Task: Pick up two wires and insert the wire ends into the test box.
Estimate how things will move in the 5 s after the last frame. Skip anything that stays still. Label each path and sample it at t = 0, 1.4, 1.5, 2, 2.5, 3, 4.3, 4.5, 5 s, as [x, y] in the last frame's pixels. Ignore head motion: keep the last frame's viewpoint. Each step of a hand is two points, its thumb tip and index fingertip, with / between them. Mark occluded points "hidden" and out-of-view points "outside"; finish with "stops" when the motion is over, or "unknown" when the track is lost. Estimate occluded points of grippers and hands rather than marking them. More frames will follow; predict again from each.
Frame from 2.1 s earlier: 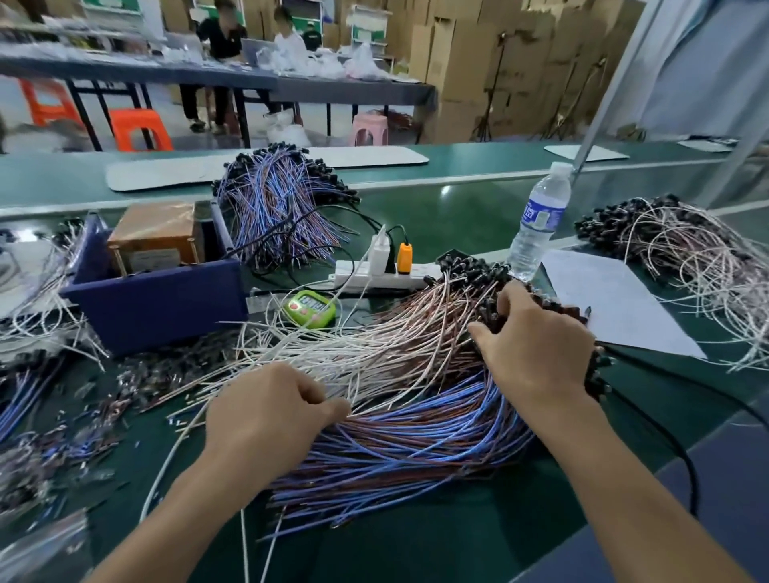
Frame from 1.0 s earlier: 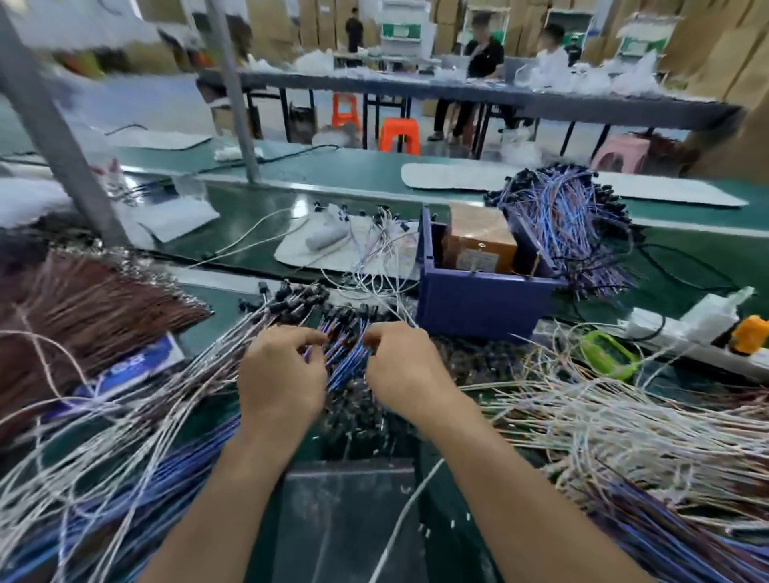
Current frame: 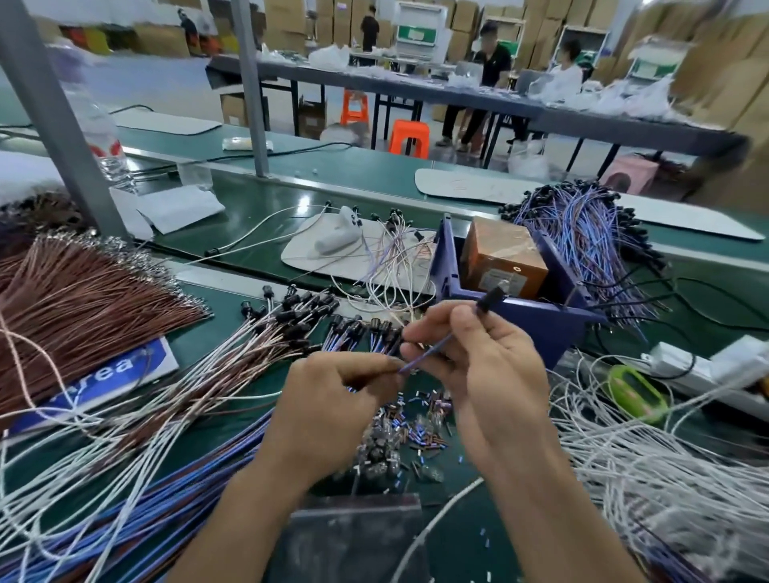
blue and brown wire pair with black socket: [408, 364] [558, 523] [563, 524] [539, 512] [519, 478] [501, 462] [501, 475] stops
left hand: [404, 377]/[419, 361] [436, 384]/[439, 367] [423, 372]/[427, 366] [489, 390]/[499, 377] [492, 337]/[507, 350] [497, 331]/[510, 352] [506, 342]/[515, 364] [506, 342]/[513, 369] [509, 347]/[522, 363]
right hand: [453, 310]/[424, 318] [484, 414]/[473, 444] [484, 418]/[472, 444] [495, 391]/[486, 416] [565, 360]/[540, 366] [590, 370]/[561, 376] [558, 377]/[537, 396] [554, 380]/[537, 397] [544, 375]/[529, 409]

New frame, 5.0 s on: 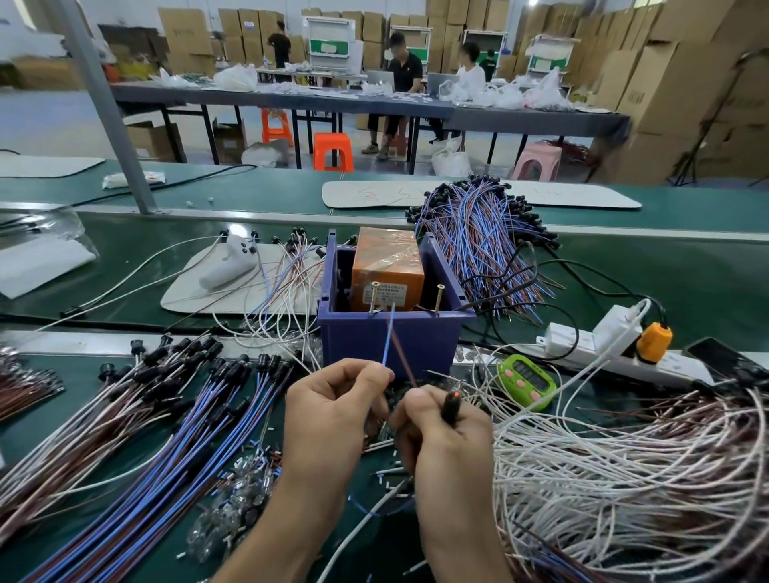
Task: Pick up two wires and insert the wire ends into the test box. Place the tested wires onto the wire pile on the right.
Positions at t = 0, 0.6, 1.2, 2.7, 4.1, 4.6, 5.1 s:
blue and brown wire pair with black socket: [370, 511] [511, 460] outside hidden hidden hidden hidden
blue and brown wire pair with black socket: hidden hidden hidden hidden [343, 427] [411, 438] [396, 509]
left hand: [381, 367]/[392, 382] [346, 364]/[354, 368] outside [214, 369]/[222, 373] [321, 439]/[329, 411] [291, 435]/[299, 431] [296, 457]/[298, 448]
right hand: [408, 392]/[395, 433] [626, 360]/[592, 410] outside [272, 398]/[260, 397] [388, 380]/[363, 370] [505, 359]/[491, 363] [432, 393]/[385, 441]

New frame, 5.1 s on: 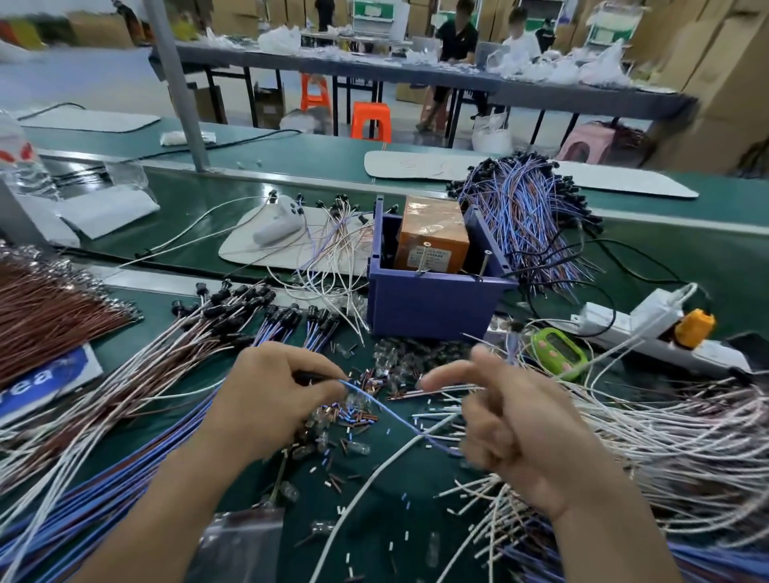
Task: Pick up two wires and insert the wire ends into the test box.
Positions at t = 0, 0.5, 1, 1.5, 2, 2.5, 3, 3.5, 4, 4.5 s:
blue and brown wire pair with black socket: [433, 441] [426, 502] [429, 484] [413, 492] [419, 440] [432, 432] [438, 432] [431, 427] [428, 421] [450, 431]
left hand: [344, 391]/[347, 383] [343, 379]/[350, 368] [333, 362]/[346, 352] [382, 376]/[383, 373] [407, 298]/[417, 309] [411, 297]/[423, 302] [420, 294]/[430, 296] [411, 293]/[423, 292] [408, 291]/[420, 289] [468, 304]/[472, 305]
right hand: [473, 345]/[428, 382] [384, 392]/[368, 412] [405, 373]/[389, 383] [390, 374]/[372, 392] [484, 332]/[462, 339] [502, 334]/[482, 335] [503, 335]/[482, 336] [500, 333]/[478, 336] [489, 324]/[469, 328] [480, 324]/[459, 334]

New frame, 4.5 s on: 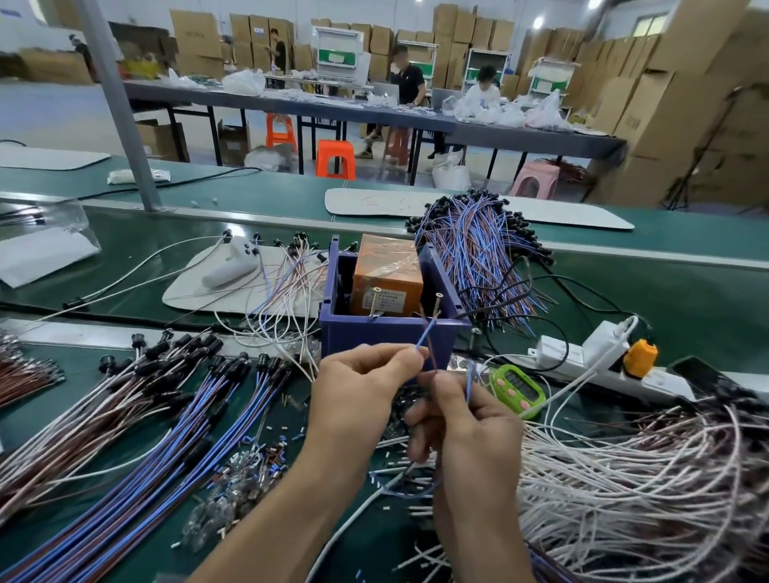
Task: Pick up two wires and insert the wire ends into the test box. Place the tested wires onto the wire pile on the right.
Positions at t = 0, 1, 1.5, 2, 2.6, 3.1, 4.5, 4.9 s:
blue and brown wire pair with black socket: [406, 494] outside outside outside outside hidden hidden hidden
blue and brown wire pair with black socket: hidden hidden hidden hidden hidden hidden [256, 406] [379, 437]
left hand: [421, 351]/[425, 353] [617, 582]/outside [593, 560]/[621, 531] outside outside [378, 450]/[406, 443] [239, 426]/[243, 393] [229, 425]/[227, 405]
right hand: [434, 371]/[413, 384] outside outside [723, 559]/outside outside [416, 427]/[409, 433] [332, 341]/[321, 328] [476, 364]/[463, 371]

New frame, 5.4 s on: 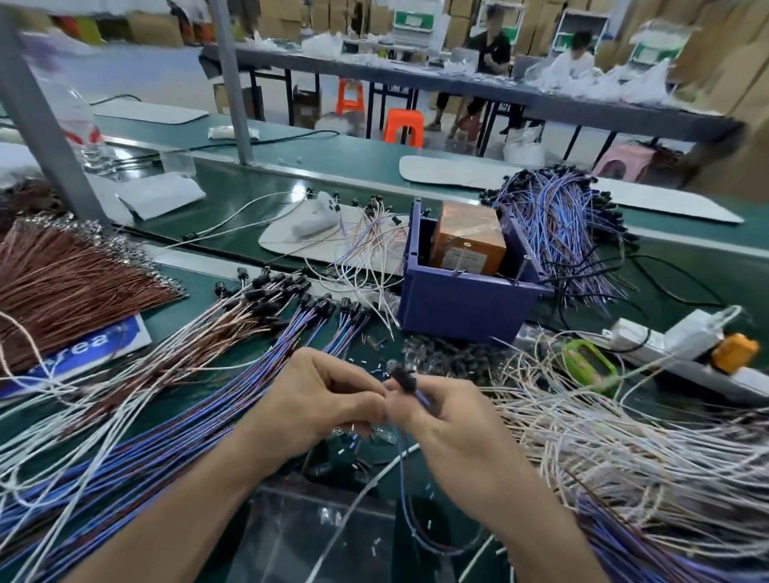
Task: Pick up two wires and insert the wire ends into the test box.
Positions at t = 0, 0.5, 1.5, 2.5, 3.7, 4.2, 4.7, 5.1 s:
blue and brown wire pair with black socket: [433, 547] [472, 541] [412, 488] [449, 413] [452, 416] [453, 418] [455, 421] [478, 437]
left hand: [382, 406]/[390, 404] [342, 360]/[346, 358] [386, 340]/[395, 351] [449, 290]/[449, 295] [452, 295]/[455, 304] [450, 294]/[455, 302] [461, 297]/[464, 305] [525, 316]/[528, 309]
right hand: [381, 394]/[375, 415] [428, 397]/[423, 407] [438, 364]/[436, 377] [508, 337]/[494, 345] [512, 336]/[495, 345] [510, 337]/[494, 344] [513, 342]/[500, 351] [520, 336]/[514, 361]

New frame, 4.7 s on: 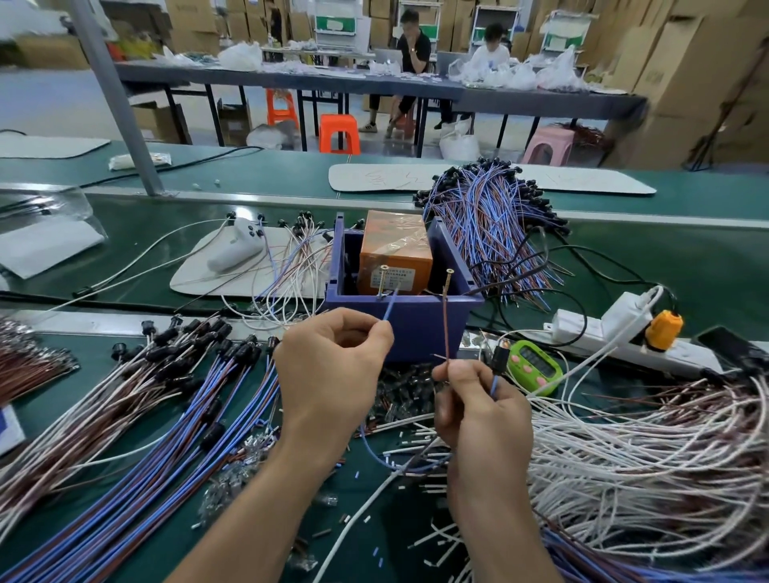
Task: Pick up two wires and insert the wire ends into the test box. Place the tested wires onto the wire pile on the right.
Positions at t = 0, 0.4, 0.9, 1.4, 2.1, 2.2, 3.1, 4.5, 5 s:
blue and brown wire pair with black socket: [396, 469] [413, 497] [652, 530] outside hidden hidden hidden hidden hidden
white and brown wire pair with black socket: hidden hidden hidden hidden hidden hidden [154, 374] [343, 443] [330, 380]
left hand: [387, 325]/[389, 336] [449, 344]/[451, 336] [465, 411]/[478, 449] [661, 576]/[616, 575] [532, 446]/[533, 466] [474, 422]/[486, 446] [140, 395]/[147, 359] [316, 431]/[325, 420] [235, 385]/[228, 378]
right hand: [449, 364]/[434, 380] [447, 368]/[442, 400] outside outside [539, 479]/[542, 486] [470, 466]/[466, 458] [174, 371]/[170, 346] [359, 370]/[335, 403] [401, 381]/[374, 410]

